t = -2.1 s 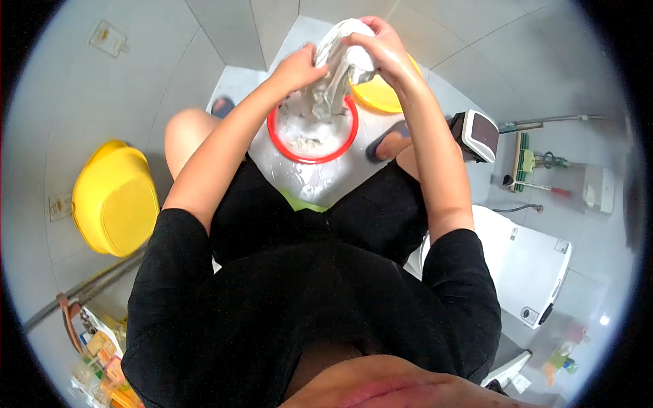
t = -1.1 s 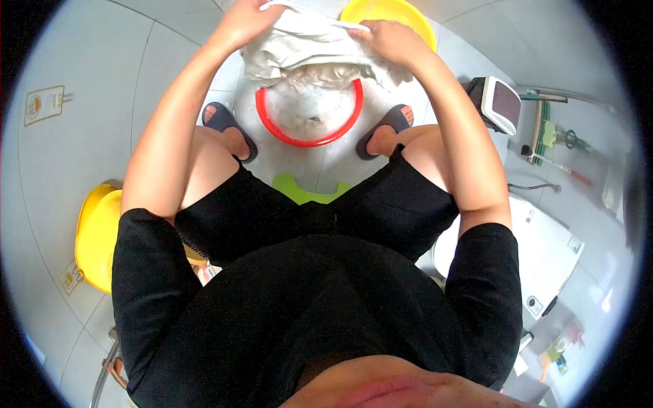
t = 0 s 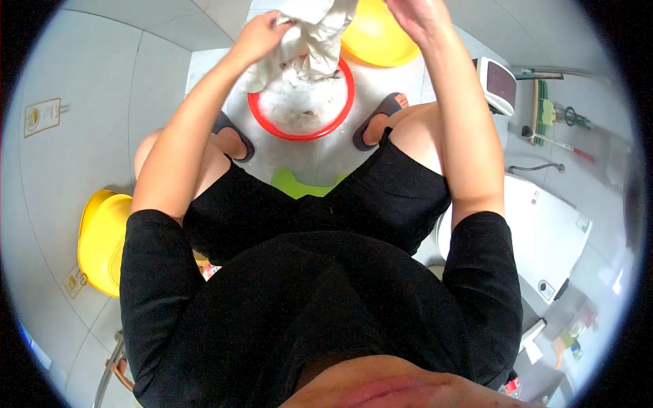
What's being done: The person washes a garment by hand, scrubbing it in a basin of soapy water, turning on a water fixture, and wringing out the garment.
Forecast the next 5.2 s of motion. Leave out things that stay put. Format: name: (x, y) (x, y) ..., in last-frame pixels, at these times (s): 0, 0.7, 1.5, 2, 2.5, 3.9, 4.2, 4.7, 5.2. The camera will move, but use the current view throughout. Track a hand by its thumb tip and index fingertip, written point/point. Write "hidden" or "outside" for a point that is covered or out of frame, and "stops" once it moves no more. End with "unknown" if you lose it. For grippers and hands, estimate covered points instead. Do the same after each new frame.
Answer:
white garment: (309, 36) (282, 45) (301, 29) (313, 43) (304, 54) (303, 55) (305, 53) (308, 52) (309, 65)
left hand: (288, 25)/(286, 23) outside outside outside (328, 0)/outside outside/(309, 3) outside/(308, 4) outside/(317, 12) (316, 10)/(322, 20)
right hand: outside (315, 41)/(314, 24) outside (357, 31)/(357, 22) (301, 18)/outside outside outside (318, 3)/(332, 9) unknown

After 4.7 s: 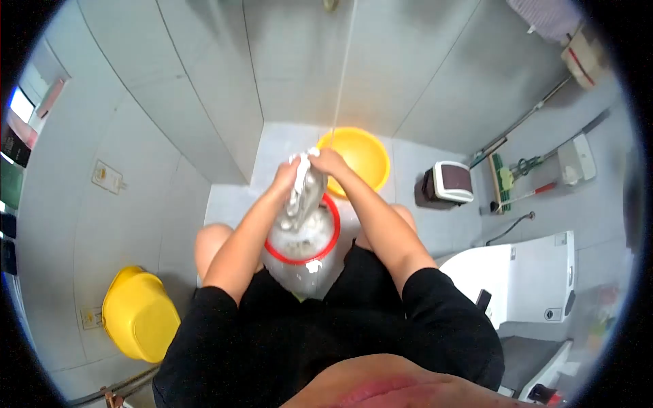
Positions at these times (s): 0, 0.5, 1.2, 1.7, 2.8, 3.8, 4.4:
left hand: (299, 155)/(308, 163) (307, 161)/(311, 168) (304, 163)/(301, 166) (302, 159)/(299, 163) (305, 181)/(305, 163) (294, 193)/(289, 180) (289, 173)/(288, 148)
right hand: (308, 156)/(317, 159) outside outside outside (306, 155)/(301, 138) (330, 166)/(328, 166) (320, 191)/(313, 170)

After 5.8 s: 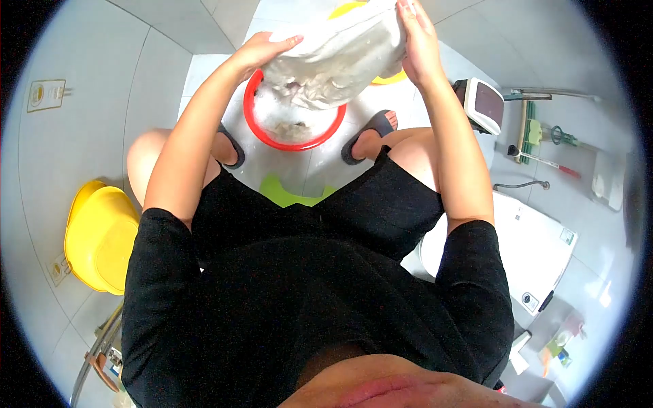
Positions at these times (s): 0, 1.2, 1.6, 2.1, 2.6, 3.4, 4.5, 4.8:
white garment: (332, 59) (295, 89) (301, 77) (288, 83) (302, 75) (288, 78) (311, 62) (305, 57)
left hand: (307, 44)/(297, 48) (282, 8)/(296, 9) (295, 1)/(306, 8) outside (299, 12)/(312, 15) (296, 5)/(313, 9) (314, 6)/(329, 11) outside/(323, 9)
right hand: (409, 7)/outside outside/(307, 3) outside (288, 8)/(296, 12) outside/(305, 0) (271, 20)/(280, 15) outside outside

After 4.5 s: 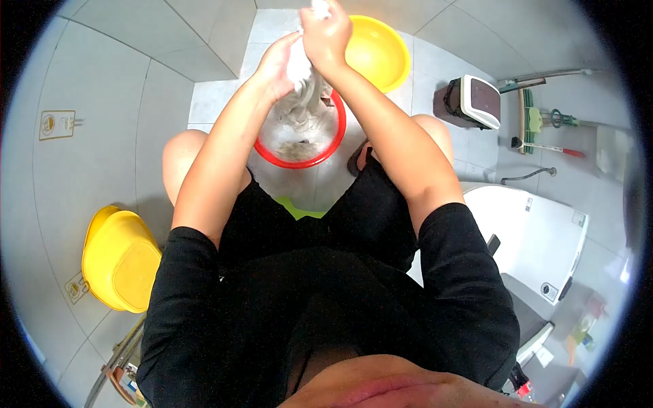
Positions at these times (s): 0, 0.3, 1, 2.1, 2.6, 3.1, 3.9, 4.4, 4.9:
white garment: (302, 82) (295, 77) (297, 83) (290, 80) (292, 114) (300, 89) (298, 96) (285, 105) (290, 105)
left hand: (298, 28)/(312, 31) (293, 23)/(306, 29) (297, 71)/(289, 50) (269, 37)/(277, 42) (268, 39)/(287, 36) (282, 39)/(296, 37) (286, 32)/(296, 37) stops
right hand: (290, 20)/(300, 16) (289, 16)/(302, 11) (293, 30)/(294, 33) (317, 26)/(304, 32) (264, 44)/(272, 45) (272, 22)/(281, 28) (294, 22)/(295, 32) (263, 40)/(270, 44) (276, 33)/(282, 38)

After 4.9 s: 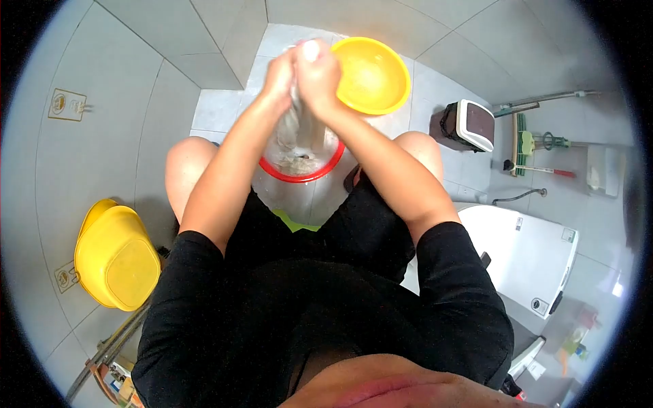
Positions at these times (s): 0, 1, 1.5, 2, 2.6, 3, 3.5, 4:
white garment: (301, 117) (288, 119) (299, 94) (294, 99) (295, 87) (317, 90) (314, 110) (302, 125)
left hand: (299, 48)/(310, 51) (281, 47)/(296, 50) (293, 64)/(282, 71) (294, 80)/(289, 71) (277, 50)/(273, 58) (315, 73)/(306, 71) (306, 53)/(319, 55) (296, 44)/(305, 48)
right hand: (296, 48)/(300, 53) (289, 49)/(294, 56) (301, 38)/(304, 44) (307, 61)/(304, 52) (335, 44)/(330, 54) (333, 38)/(331, 47) (304, 49)/(306, 59) (307, 49)/(308, 57)

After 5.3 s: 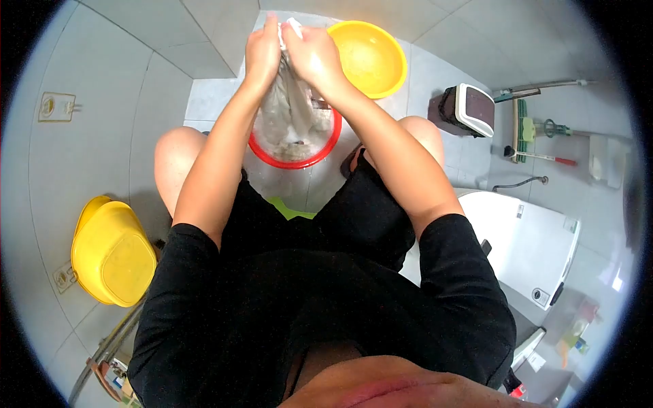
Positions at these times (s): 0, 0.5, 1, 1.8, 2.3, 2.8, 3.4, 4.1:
white garment: (287, 92) (296, 91) (292, 79) (286, 75) (291, 105) (290, 123) (288, 130) (287, 102)
left hand: (276, 15)/(287, 38) (289, 31)/(291, 54) (290, 25)/(291, 50) (286, 24)/(290, 36) (287, 85)/(280, 79) (282, 135)/(283, 100) (276, 142)/(279, 135) (266, 98)/(273, 96)
right hand: (289, 29)/(289, 42) (299, 22)/(301, 40) (302, 11)/(309, 25) (324, 42)/(327, 40) (297, 75)/(302, 69) (283, 107)/(286, 90) (283, 114)/(289, 103) (296, 74)/(295, 82)

